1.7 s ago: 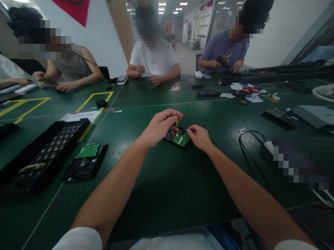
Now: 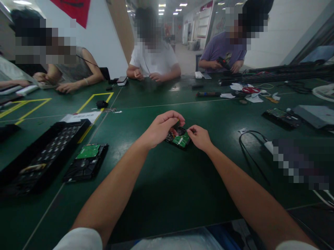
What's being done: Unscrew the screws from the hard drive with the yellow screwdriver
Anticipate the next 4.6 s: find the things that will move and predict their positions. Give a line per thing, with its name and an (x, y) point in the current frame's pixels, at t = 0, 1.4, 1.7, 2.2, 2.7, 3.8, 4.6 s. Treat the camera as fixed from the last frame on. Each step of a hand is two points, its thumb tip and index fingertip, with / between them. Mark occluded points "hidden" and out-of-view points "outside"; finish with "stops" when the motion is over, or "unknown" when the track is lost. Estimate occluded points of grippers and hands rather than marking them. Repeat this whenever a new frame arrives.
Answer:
left hand: (179, 119)/(183, 121) (179, 119)/(184, 121) (184, 122)/(183, 124) (182, 118)/(181, 117) (177, 115)/(177, 117) (180, 117)/(182, 117) (178, 117)/(183, 117)

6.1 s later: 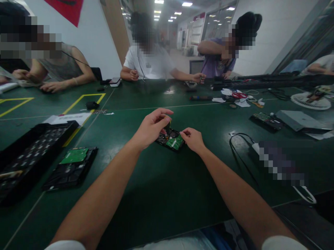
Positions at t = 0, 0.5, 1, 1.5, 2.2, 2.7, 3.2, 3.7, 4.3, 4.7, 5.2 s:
left hand: (171, 119)/(174, 114) (174, 119)/(172, 122) (173, 118)/(170, 119) (171, 118)/(171, 119) (171, 122)/(174, 122) (175, 121)/(178, 122) (174, 121)/(176, 123) (167, 118)/(172, 120) (173, 119)/(175, 122) (173, 120)/(173, 123) (171, 118)/(174, 120)

